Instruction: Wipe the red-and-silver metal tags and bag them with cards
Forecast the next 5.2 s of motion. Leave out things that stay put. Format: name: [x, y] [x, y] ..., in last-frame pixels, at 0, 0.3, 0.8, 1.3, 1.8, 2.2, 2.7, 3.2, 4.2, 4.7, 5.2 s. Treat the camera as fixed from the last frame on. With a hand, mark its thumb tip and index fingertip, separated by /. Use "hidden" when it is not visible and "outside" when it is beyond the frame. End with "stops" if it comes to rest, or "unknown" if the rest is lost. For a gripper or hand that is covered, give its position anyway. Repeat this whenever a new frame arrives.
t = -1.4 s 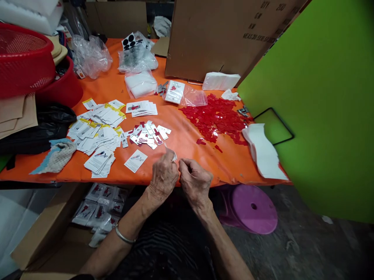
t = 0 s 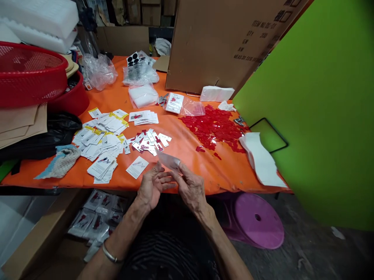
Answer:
clear plastic bag with white backing: [169, 161] [161, 169] [154, 175] [144, 174] [129, 176] [108, 188] [113, 192] [110, 198] [129, 166] [133, 166] [149, 167]
white printed card: [137, 167] [137, 167] [137, 167] [137, 167] [137, 167] [137, 167] [133, 170] [135, 171] [142, 160] [142, 157] [163, 166]
silver metal tag: hidden hidden hidden hidden hidden hidden hidden hidden [155, 138] [147, 157] [163, 167]
left hand: [160, 162]/[164, 169] [161, 157]/[165, 155] [156, 164]/[160, 164] [145, 164]/[150, 164] [129, 164]/[133, 166] [112, 176]/[113, 175] [119, 182]/[119, 179] [116, 186]/[116, 185] [142, 160]/[134, 154] [146, 159]/[140, 156] [162, 165]/[155, 161]
right hand: [174, 172]/[170, 163] [168, 186]/[158, 169] [152, 212]/[146, 178] [148, 201]/[140, 170] [145, 202]/[127, 182] [139, 180]/[132, 176] [136, 165]/[135, 165] [139, 168]/[135, 168] [157, 139]/[158, 140] [148, 165]/[148, 165] [193, 157]/[191, 155]

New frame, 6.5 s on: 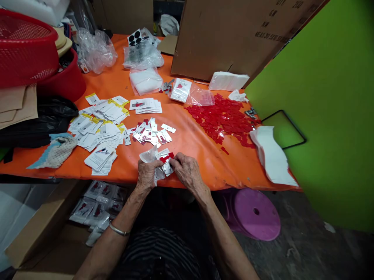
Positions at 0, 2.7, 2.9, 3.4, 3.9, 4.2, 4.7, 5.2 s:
white printed card: [165, 163] [161, 181] [168, 181] [165, 178] [161, 169] [157, 163] [155, 160] [150, 158]
silver metal tag: [166, 165] [158, 181] [164, 178] [163, 176] [161, 169] [157, 163] [155, 161] [150, 158]
small red plastic piece: [167, 158] [157, 177] [163, 173] [160, 174] [160, 166] [155, 161] [154, 159] [148, 155]
left hand: [165, 160]/[160, 153] [144, 146]/[145, 149] [146, 146]/[149, 150] [151, 145]/[158, 150] [141, 146]/[154, 149] [145, 146]/[161, 149] [144, 150]/[165, 150] [147, 154]/[163, 148]
right hand: [173, 160]/[174, 166] [158, 180]/[162, 181] [161, 177]/[165, 180] [161, 176]/[166, 178] [166, 171]/[169, 172] [163, 171]/[167, 174] [162, 168]/[168, 174] [158, 164]/[159, 161]

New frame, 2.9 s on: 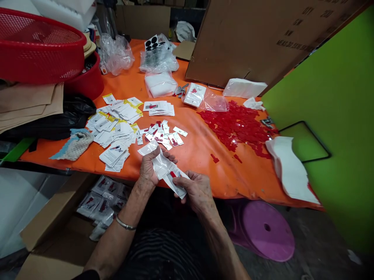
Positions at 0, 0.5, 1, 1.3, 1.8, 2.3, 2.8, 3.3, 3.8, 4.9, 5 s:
clear plastic bag with white backing: [160, 163] [163, 162] [161, 161] [163, 159] [164, 159] [161, 160] [160, 159] [167, 160] [160, 158] [154, 105] [154, 105]
white printed card: [177, 183] [174, 180] [170, 170] [167, 164] [165, 161] [160, 158] [156, 156] [163, 156] [154, 155] [152, 105] [152, 105]
silver metal tag: [176, 180] [175, 178] [173, 170] [170, 165] [168, 162] [163, 159] [158, 155] [164, 155] [153, 153] hidden hidden
small red plastic piece: [174, 175] [172, 175] [172, 168] [168, 162] [167, 160] [160, 155] [155, 154] [162, 155] [151, 153] hidden hidden
left hand: [160, 146]/[162, 150] [165, 146]/[171, 151] [155, 146]/[168, 150] [160, 147]/[174, 150] [158, 151]/[178, 152] [161, 155]/[176, 150] [166, 158]/[175, 152] [180, 167]/[176, 160] [170, 163]/[166, 158] [158, 151]/[158, 144] [158, 151]/[158, 144]
right hand: [173, 178]/[177, 182] [174, 177]/[178, 180] [179, 173]/[181, 174] [175, 172]/[178, 176] [174, 169]/[179, 176] [170, 165]/[171, 163] [166, 163]/[165, 158] [180, 160]/[181, 163] [171, 154]/[173, 159] [166, 88]/[168, 93] [180, 101]/[180, 103]

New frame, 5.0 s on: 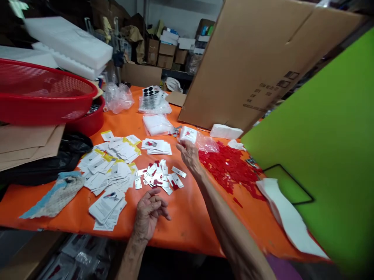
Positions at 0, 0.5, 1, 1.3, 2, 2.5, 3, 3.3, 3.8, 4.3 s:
clear plastic bag with white backing: [286, 215] [286, 215] [293, 205] [290, 201] [207, 238] [198, 224] [202, 253] [194, 232] [189, 226] [193, 212]
left hand: [160, 202]/[159, 191] [165, 203]/[162, 192] [165, 205]/[163, 194] [167, 206]/[164, 196] [201, 225]/[192, 225] [203, 236]/[197, 242] [199, 239]/[190, 256] [193, 227]/[187, 245] [187, 227]/[185, 246] [179, 208]/[181, 217]
right hand: [178, 145]/[178, 146] [282, 224]/[284, 225] [298, 217]/[293, 219] [295, 210]/[293, 214] [227, 242]/[224, 248] [205, 236]/[209, 253] [201, 250]/[204, 258] [202, 232]/[201, 246] [200, 223]/[200, 230] [198, 234]/[191, 224]

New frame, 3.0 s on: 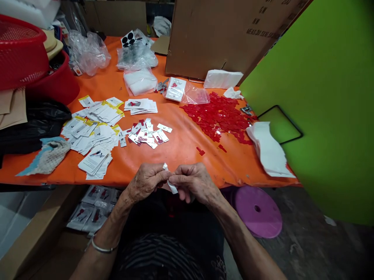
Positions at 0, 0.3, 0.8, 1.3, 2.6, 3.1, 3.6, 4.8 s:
clear plastic bag with white backing: [170, 180] [165, 167] [162, 164] [164, 152] [183, 163] [176, 162] [154, 165] [129, 168]
left hand: [171, 172]/[163, 185] [168, 165]/[161, 178] [163, 166]/[161, 180] [155, 152]/[158, 160] [174, 163]/[178, 168] [163, 162]/[168, 167] [159, 164]/[167, 153] [134, 156]/[137, 158]
right hand: [171, 178]/[175, 184] [175, 167]/[174, 178] [174, 161]/[175, 167] [168, 167]/[162, 161] [187, 181]/[178, 165] [184, 181]/[177, 160] [169, 188]/[151, 167] [147, 192]/[131, 185]

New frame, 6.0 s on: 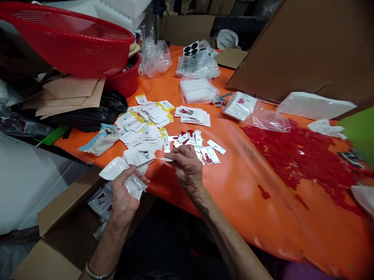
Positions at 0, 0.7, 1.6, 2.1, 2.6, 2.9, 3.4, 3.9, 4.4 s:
clear plastic bag with white backing: [126, 177] [174, 183] [150, 177] [153, 181] [179, 176] [185, 174] [194, 175] [207, 180] [207, 180]
white printed card: [164, 159] [208, 175] [178, 172] [184, 170] [204, 187] [210, 182] [217, 181] [234, 192] [234, 191]
white printed card: [164, 160] [216, 181] [182, 174] [194, 176] stops
silver metal tag: [216, 147] [216, 147] [216, 147] [216, 147] [216, 147] [215, 145] [223, 182] [230, 191] [229, 191]
small red plastic piece: [264, 192] [264, 192] [264, 192] [264, 192] [264, 192] [264, 192] [264, 192] [265, 190] [228, 192]
left hand: [135, 167]/[135, 166] [185, 174]/[186, 176] [157, 165]/[159, 165] [161, 170]/[162, 171] [199, 187]/[189, 174] [207, 180]/[195, 171] [218, 180]/[205, 171] [232, 190]/[217, 178] [231, 192]/[219, 183]
right hand: [171, 156]/[163, 157] [201, 169]/[206, 174] [183, 180]/[185, 182] [195, 176]/[189, 179] [227, 163]/[222, 158] [221, 149]/[221, 148] [226, 188]/[227, 192] [273, 193]/[272, 195] [236, 193]/[238, 199]

